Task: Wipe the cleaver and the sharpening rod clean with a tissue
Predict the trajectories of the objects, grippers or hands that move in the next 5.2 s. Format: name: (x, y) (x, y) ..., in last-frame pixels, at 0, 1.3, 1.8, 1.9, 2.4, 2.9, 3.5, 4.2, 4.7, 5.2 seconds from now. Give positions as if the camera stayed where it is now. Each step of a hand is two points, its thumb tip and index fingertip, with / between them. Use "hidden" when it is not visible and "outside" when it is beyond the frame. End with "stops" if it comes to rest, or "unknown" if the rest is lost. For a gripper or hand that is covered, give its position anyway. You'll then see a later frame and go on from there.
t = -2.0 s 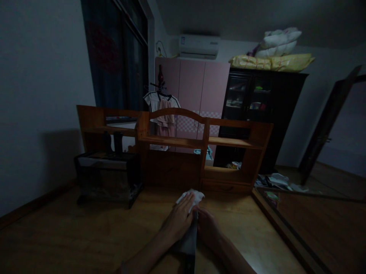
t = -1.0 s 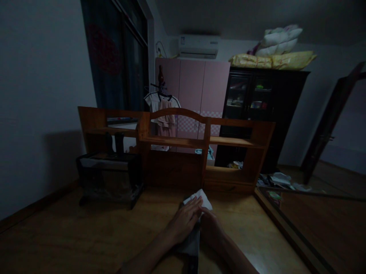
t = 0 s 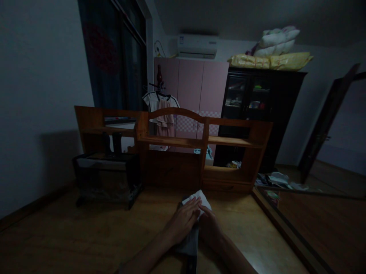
white tissue: (198, 201) (198, 201) (197, 201) (196, 201) (193, 200) (193, 201) (193, 201) (187, 202) stops
left hand: (199, 212)/(204, 200) (199, 211)/(204, 201) (196, 209)/(202, 201) (194, 205)/(200, 200) (189, 202)/(194, 195) (196, 208)/(200, 199) (197, 211)/(201, 200) (190, 203)/(189, 205) (190, 204)/(192, 201) (191, 203)/(194, 201)

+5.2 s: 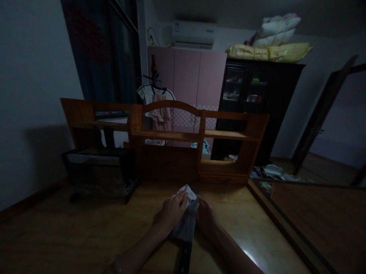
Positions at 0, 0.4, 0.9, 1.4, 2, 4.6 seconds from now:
white tissue: (186, 193) (189, 193) (194, 199) (192, 218) (187, 206) (198, 193)
left hand: (187, 196)/(190, 194) (189, 197)/(193, 191) (198, 213)/(205, 201) (189, 198)/(199, 217) (186, 193)/(195, 206) (199, 203)/(207, 193)

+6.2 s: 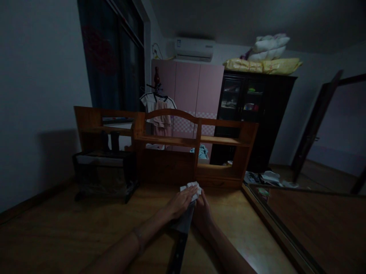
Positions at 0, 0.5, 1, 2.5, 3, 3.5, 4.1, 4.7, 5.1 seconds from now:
white tissue: (192, 191) (191, 210) (193, 205) (193, 213) (184, 222) (192, 230) (185, 211) (194, 202) (181, 203)
left hand: (193, 195)/(200, 188) (194, 218)/(203, 211) (199, 208)/(203, 206) (194, 207)/(201, 215) (185, 215)/(193, 224) (195, 221)/(200, 234) (186, 207)/(194, 214) (198, 203)/(202, 203) (184, 203)/(190, 203)

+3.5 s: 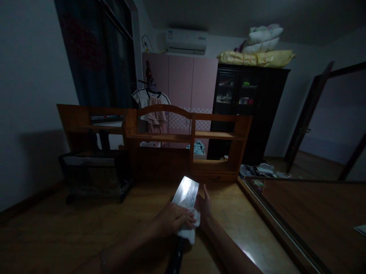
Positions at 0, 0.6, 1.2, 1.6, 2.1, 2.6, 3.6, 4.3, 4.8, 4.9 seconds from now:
white tissue: (188, 225) (180, 207) (189, 198) (177, 199) (179, 219) (186, 226) (190, 186) (186, 201) (179, 198) (179, 204)
left hand: (190, 216)/(196, 228) (181, 204)/(189, 209) (193, 199)/(198, 198) (179, 200)/(185, 199) (181, 220)/(189, 223) (182, 224)/(192, 232) (193, 192)/(199, 185) (188, 209)/(197, 201) (177, 206)/(186, 198) (177, 213)/(187, 204)
right hand: (202, 186)/(189, 192) (200, 186)/(188, 187) (201, 186)/(191, 187) (202, 186)/(187, 185) (201, 187)/(190, 189) (201, 187)/(189, 189) (201, 186)/(191, 183) (201, 186)/(190, 191) stops

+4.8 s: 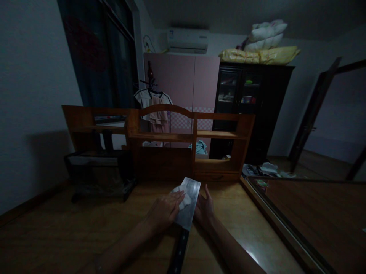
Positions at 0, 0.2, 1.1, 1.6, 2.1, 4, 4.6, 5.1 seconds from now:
white tissue: (182, 197) (182, 203) (180, 217) (181, 217) (189, 220) (176, 214) (186, 202) (191, 185)
left hand: (180, 205)/(189, 197) (181, 212)/(190, 203) (178, 224)/(189, 226) (182, 225)/(191, 226) (187, 231)/(198, 234) (169, 231)/(183, 216) (188, 216)/(199, 204) (196, 193)/(201, 185)

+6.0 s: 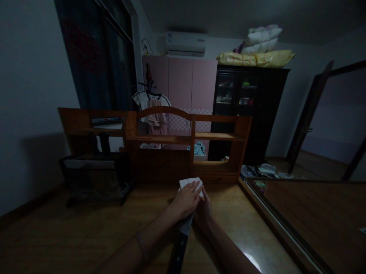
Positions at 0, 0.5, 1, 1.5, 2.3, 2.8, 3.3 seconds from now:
white tissue: (192, 188) (181, 192) (181, 207) (187, 189) (178, 194) (187, 192) (191, 191)
left hand: (199, 195)/(203, 187) (192, 201)/(194, 193) (195, 215)/(193, 209) (195, 199)/(198, 188) (190, 204)/(189, 192) (192, 204)/(198, 193) (198, 204)/(202, 191)

